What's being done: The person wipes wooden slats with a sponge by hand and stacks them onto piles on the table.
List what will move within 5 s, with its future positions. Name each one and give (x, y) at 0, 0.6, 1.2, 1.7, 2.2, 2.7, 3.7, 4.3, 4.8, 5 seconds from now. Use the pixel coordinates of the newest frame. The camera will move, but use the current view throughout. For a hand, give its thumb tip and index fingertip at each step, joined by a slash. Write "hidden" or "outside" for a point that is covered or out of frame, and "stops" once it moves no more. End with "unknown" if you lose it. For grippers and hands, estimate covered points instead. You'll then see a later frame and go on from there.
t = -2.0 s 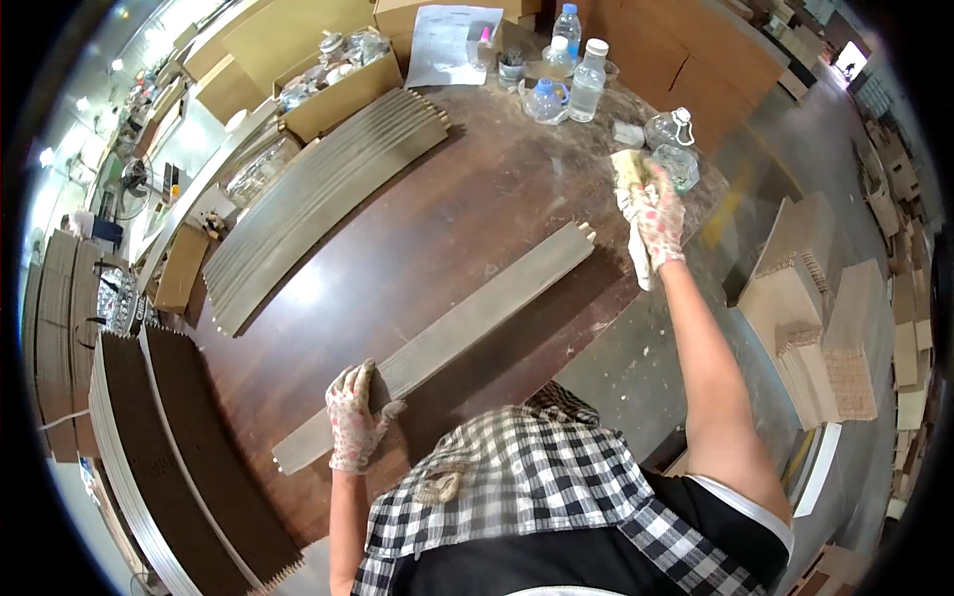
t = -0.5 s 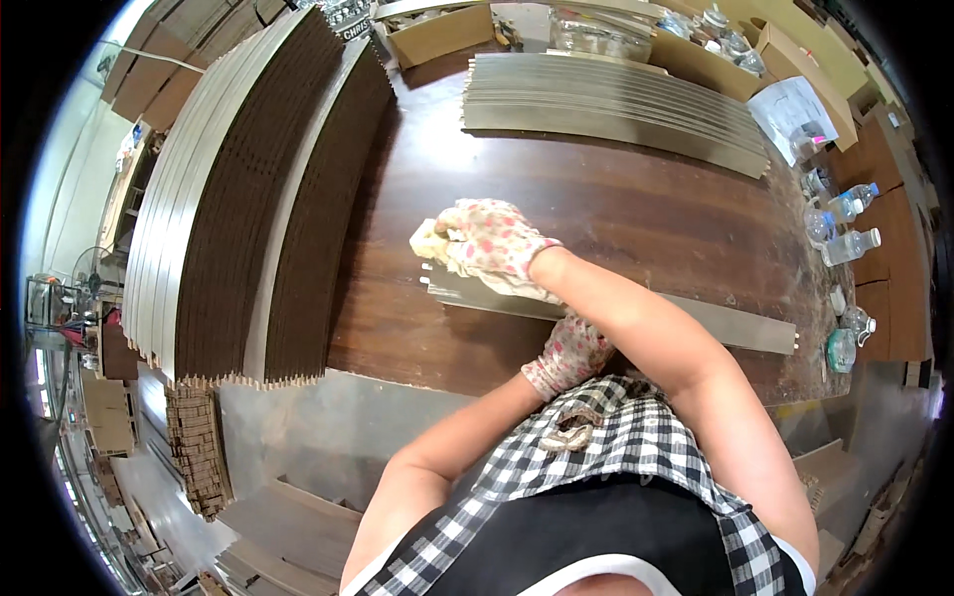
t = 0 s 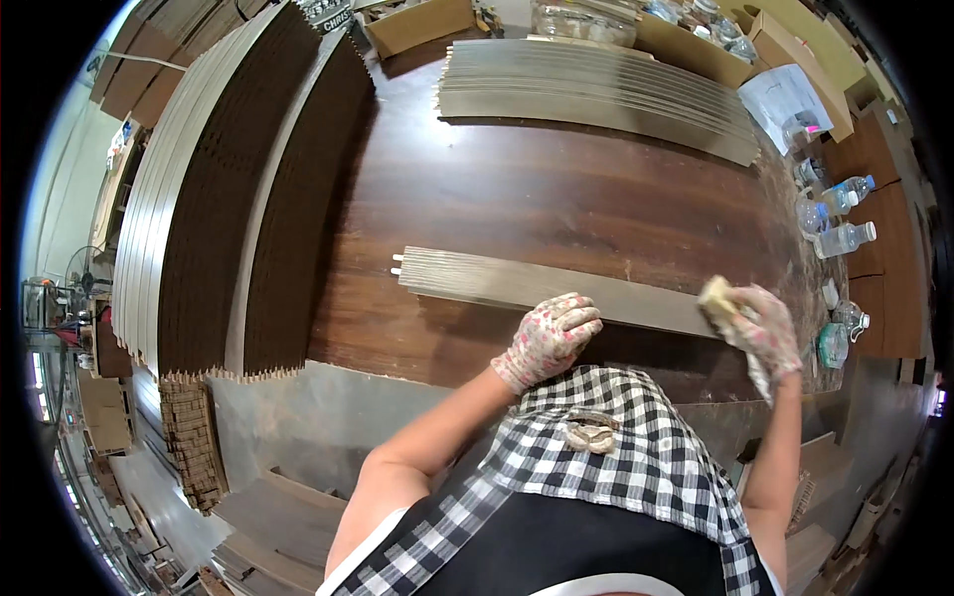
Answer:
yellow sponge with white rag and scraper: (730, 317) (579, 257) (417, 267) (603, 316) (573, 317) (587, 297) (456, 295) (720, 362) (778, 378) (785, 382)
grey wooden slat with dowels: (599, 294) (582, 296) (589, 296) (513, 295) (266, 140) (257, 169) (274, 177) stops
grey wooden slat with dowels: hidden hidden hidden (604, 304) (604, 304) (604, 304) (604, 304) (611, 301) (639, 315) (641, 314)
left hand: (591, 332)/(596, 326) (589, 320)/(592, 289) (600, 316)/(611, 282) (569, 293)/(579, 263) (281, 208)/(251, 198) (275, 212)/(254, 202) (351, 307)/(354, 290) (488, 279)/(497, 264) (531, 319)/(567, 276) (524, 319)/(560, 282)
right hand: (730, 318)/(733, 299) (588, 262)/(585, 234) (434, 290)/(417, 264) (630, 330)/(624, 261) (598, 319)/(580, 273) (611, 288)/(583, 241) (474, 316)/(475, 289) (717, 365)/(737, 347) (791, 371)/(799, 368) (796, 375)/(803, 370)

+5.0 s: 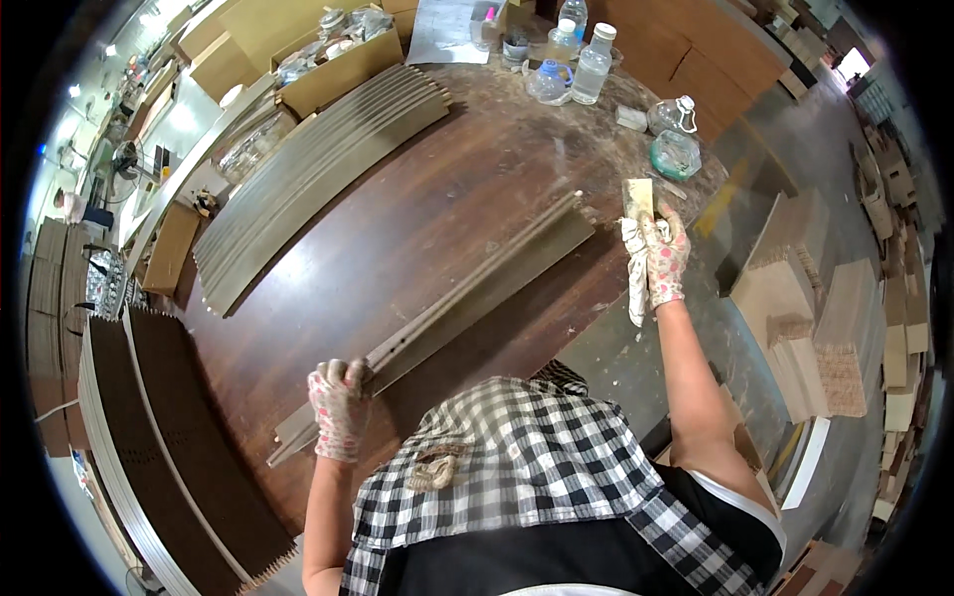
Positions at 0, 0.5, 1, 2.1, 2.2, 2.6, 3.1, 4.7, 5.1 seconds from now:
yellow sponge with white rag and scraper: (638, 231) (442, 300) (547, 239) (567, 224) (472, 256) (385, 297) (549, 177) (297, 431) (339, 409)
grey wooden slat with dowels: (444, 310) (423, 333) (399, 353) (389, 356) (394, 353) (385, 359) (394, 353) (161, 463) (161, 463)
left hand: (365, 388)/(357, 349) (384, 382)/(378, 358) (382, 402)/(379, 393) (387, 409)/(387, 402) (390, 410)/(390, 401) (381, 411)/(381, 403) (393, 378)/(374, 343) (254, 475)/(243, 469) (278, 453)/(265, 444)
right hand: (640, 217)/(649, 204) (453, 308)/(448, 282) (518, 229)/(529, 209) (533, 207)/(545, 186) (459, 250)/(457, 223) (382, 296)/(388, 285) (556, 168)/(561, 140) (313, 432)/(298, 422) (360, 412)/(348, 403)

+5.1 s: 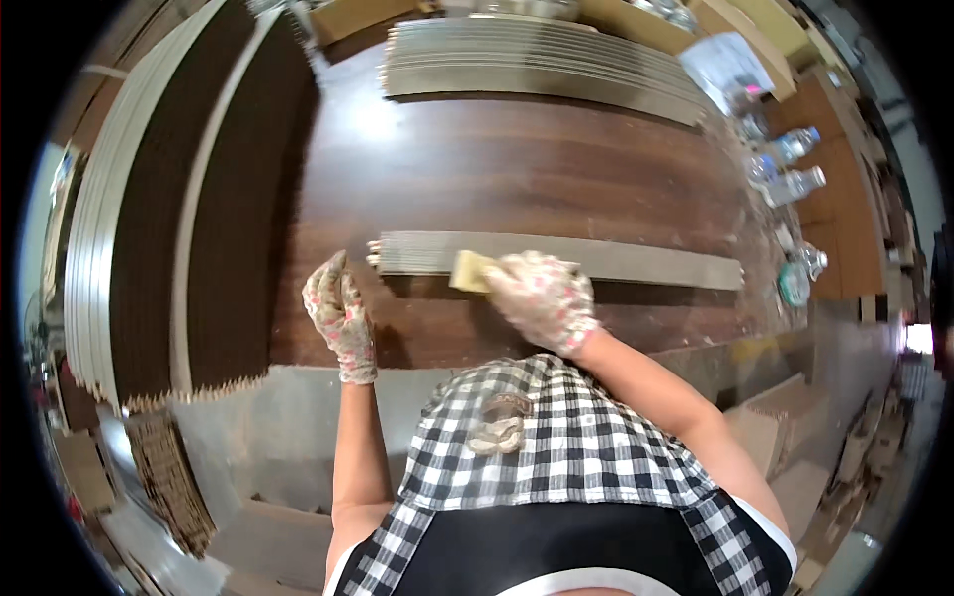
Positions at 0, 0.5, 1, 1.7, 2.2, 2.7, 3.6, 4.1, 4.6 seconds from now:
yellow sponge with white rag and scraper: (480, 274) (742, 308) (722, 297) (403, 251) (754, 271) (701, 239) (634, 242) (610, 237) (434, 280)
grey wooden slat with dowels: (566, 258) (597, 263) (553, 273) (535, 274) (554, 274) (257, 168) (162, 190) (149, 239) (149, 239)
left hand: (352, 275)/(346, 254) (488, 276)/(506, 225) (458, 299)/(474, 262) (492, 323)/(505, 306) (505, 298)/(522, 255) (256, 244)/(218, 204) (173, 191)/(164, 184) (167, 433)/(153, 432) (186, 399)/(151, 399)
right hand: (504, 292)/(498, 274) (751, 304)/(764, 294) (726, 292)/(740, 277) (415, 262)/(413, 238) (757, 259)/(763, 247) (710, 225)/(713, 205) (644, 229)/(644, 208) (615, 223)/(613, 197) (451, 296)/(444, 262)

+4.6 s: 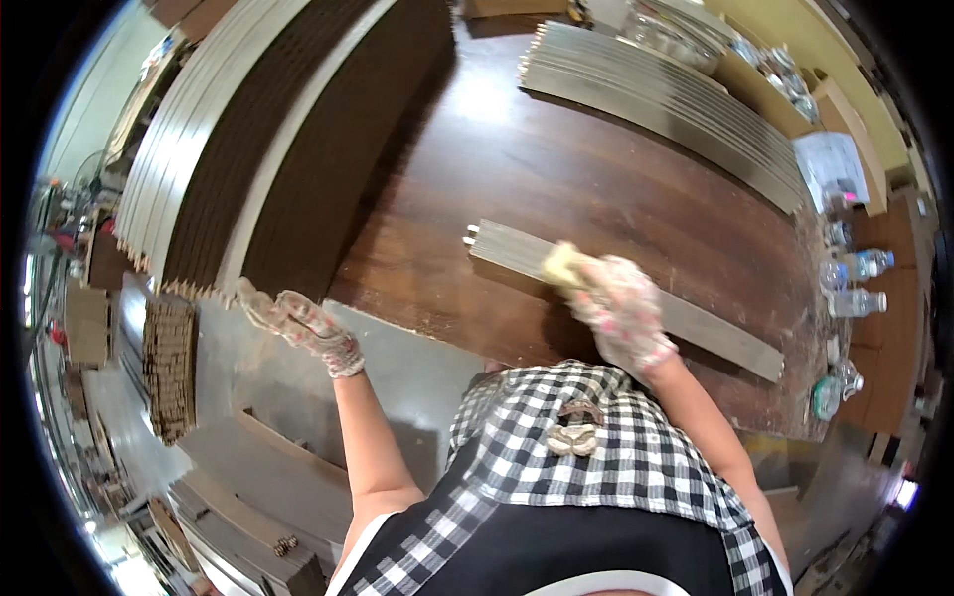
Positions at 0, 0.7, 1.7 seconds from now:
yellow sponge with white rag and scraper: (569, 276) (757, 404) (536, 231)
grey wooden slat with dowels: (638, 301) (662, 314) (623, 303)
left hand: (287, 304)/(240, 291) (580, 292)/(600, 254) (551, 331)/(566, 309)
right hand: (579, 294)/(582, 264) (762, 401)/(774, 395) (533, 243)/(537, 225)

